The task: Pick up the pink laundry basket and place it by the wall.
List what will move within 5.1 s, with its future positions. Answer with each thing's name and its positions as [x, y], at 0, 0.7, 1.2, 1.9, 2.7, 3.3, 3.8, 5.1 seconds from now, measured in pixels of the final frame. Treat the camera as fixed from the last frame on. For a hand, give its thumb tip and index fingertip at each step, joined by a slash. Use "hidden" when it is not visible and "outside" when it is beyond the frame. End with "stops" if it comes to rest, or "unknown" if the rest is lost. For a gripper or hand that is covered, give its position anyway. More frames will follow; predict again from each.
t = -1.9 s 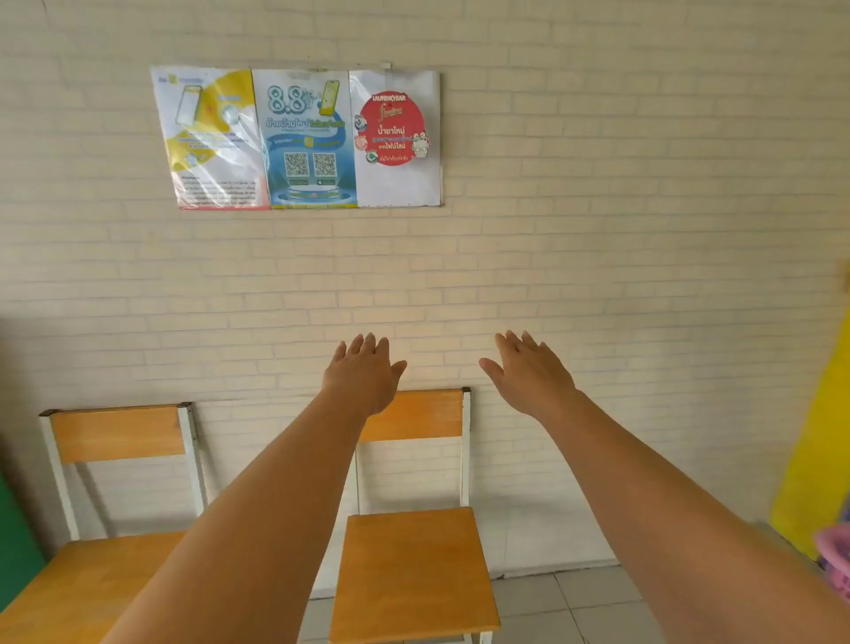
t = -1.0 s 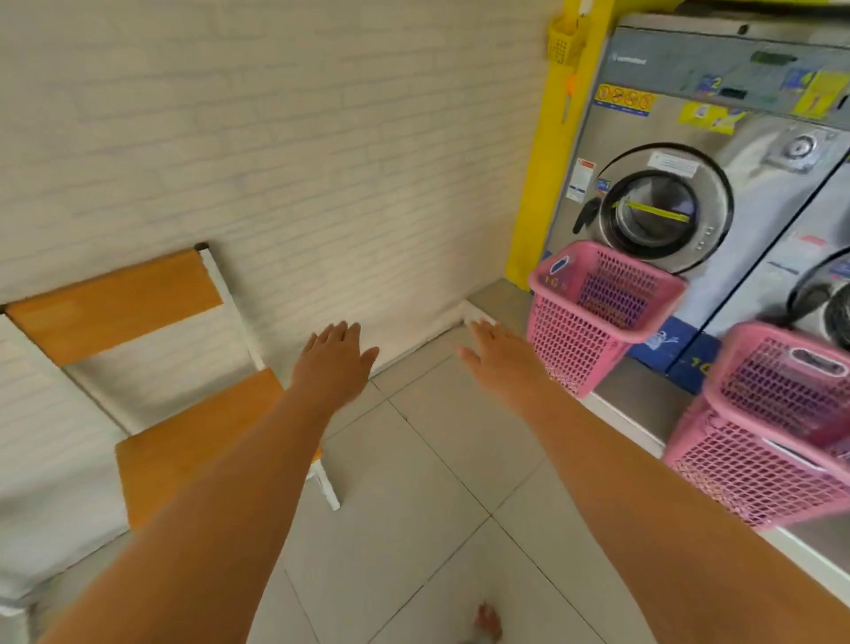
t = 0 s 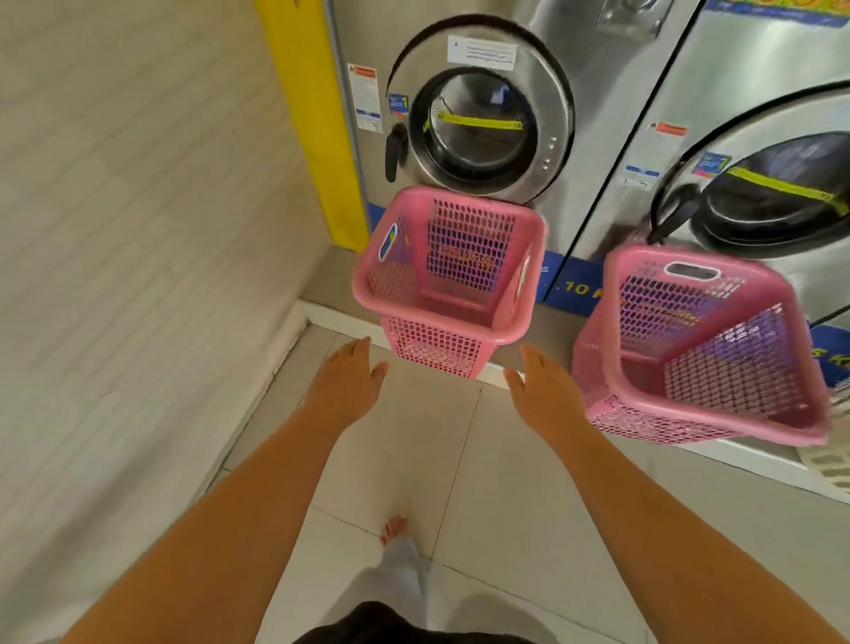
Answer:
pink square laundry basket: [449, 281] [449, 281] [452, 293] [444, 300] [348, 348] [255, 488] [250, 518] [252, 517]
left hand: [382, 361]/[363, 335] [410, 245]/[397, 231] [399, 239]/[391, 220] [376, 229]/[380, 209] [224, 341]/[209, 319] [43, 603]/[15, 579] [57, 643]/[32, 630] [118, 611]/[75, 625]
right hand: [512, 371]/[523, 352] [521, 267]/[536, 261] [522, 266]/[543, 247] [526, 263]/[537, 234] [410, 257]/[398, 222] [251, 380]/[223, 350] [218, 422]/[191, 401] [226, 446]/[209, 422]

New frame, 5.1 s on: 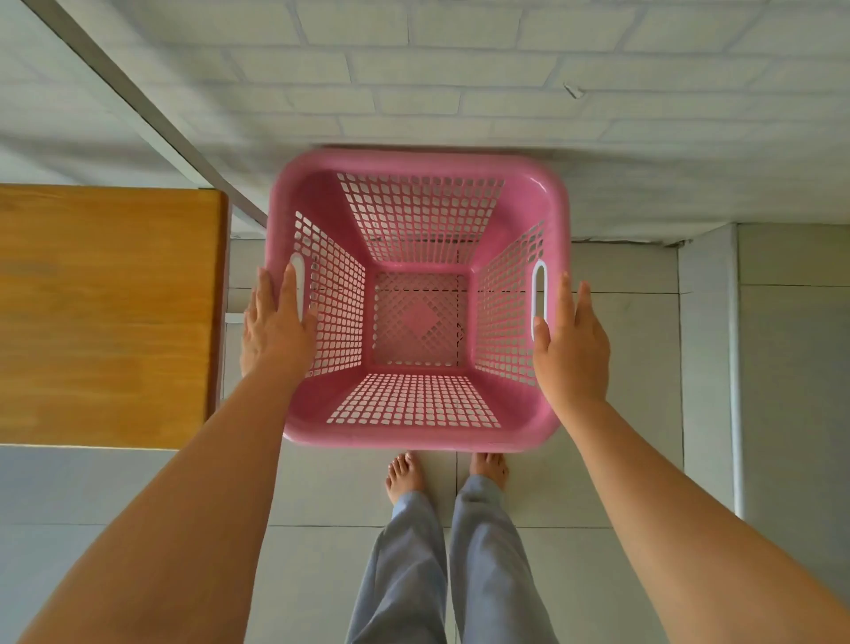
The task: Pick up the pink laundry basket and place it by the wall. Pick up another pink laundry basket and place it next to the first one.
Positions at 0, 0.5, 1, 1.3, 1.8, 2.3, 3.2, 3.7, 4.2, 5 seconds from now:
pink square laundry basket: [420, 303] [396, 279] stops
left hand: [313, 307]/[283, 267] [404, 372]/[371, 319] outside/[638, 533] outside outside outside outside outside outside unknown
right hand: [542, 320]/[569, 275] [675, 422]/[715, 358] outside outside outside outside outside outside outside unknown

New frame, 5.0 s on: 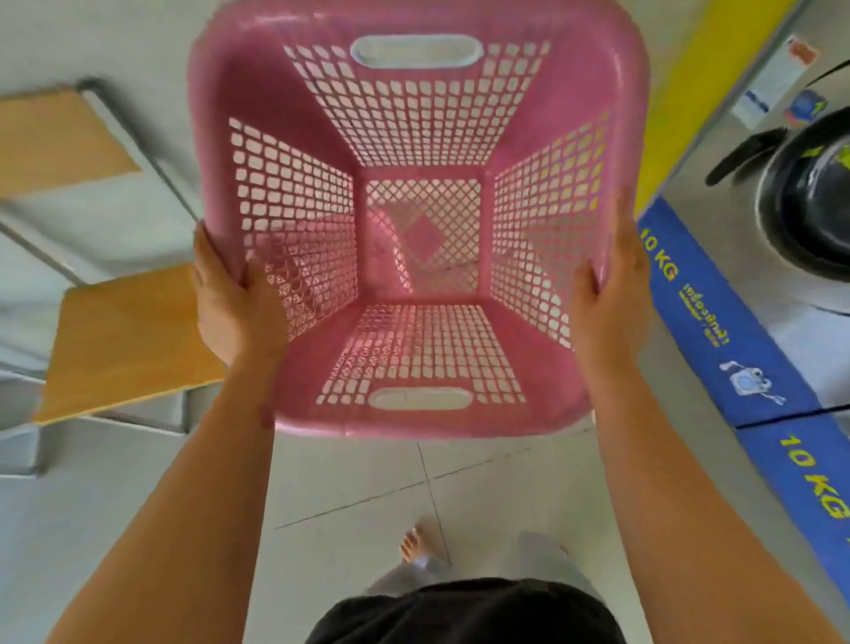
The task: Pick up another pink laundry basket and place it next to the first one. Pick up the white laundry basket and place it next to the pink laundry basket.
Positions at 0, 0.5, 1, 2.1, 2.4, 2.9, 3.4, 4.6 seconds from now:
pink square laundry basket: [422, 223] [315, 217] [328, 255] [336, 283] stops
left hand: [248, 261]/[196, 225] [170, 240]/[125, 212] [225, 244]/[199, 234] [290, 289]/[271, 282] [290, 270]/[273, 265] [299, 284]/[290, 271] [463, 351]/[467, 324] outside
right hand: [591, 266]/[629, 206] [432, 201]/[440, 146] [402, 216]/[401, 177] [391, 264]/[398, 240] [388, 255]/[400, 233] [416, 297]/[439, 274] [569, 478]/[613, 469] outside

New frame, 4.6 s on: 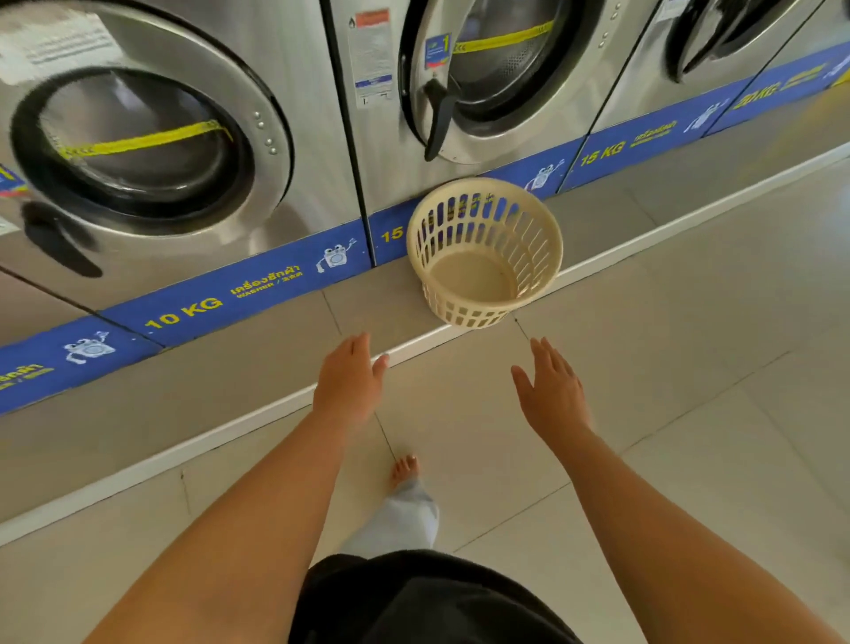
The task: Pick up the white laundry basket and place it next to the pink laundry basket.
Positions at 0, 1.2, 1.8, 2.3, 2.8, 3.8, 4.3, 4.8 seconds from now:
round off-white laundry basket: [482, 255] [464, 290] [454, 311] [357, 374] [189, 495] outside outside outside
left hand: [381, 357]/[363, 340] [436, 262]/[406, 253] [396, 299]/[379, 274] [254, 428]/[225, 406] outside outside outside outside
right hand: [518, 365]/[538, 337] [543, 232]/[551, 208] [534, 243]/[525, 215] [422, 289]/[399, 256] [211, 380]/[165, 356] outside outside outside

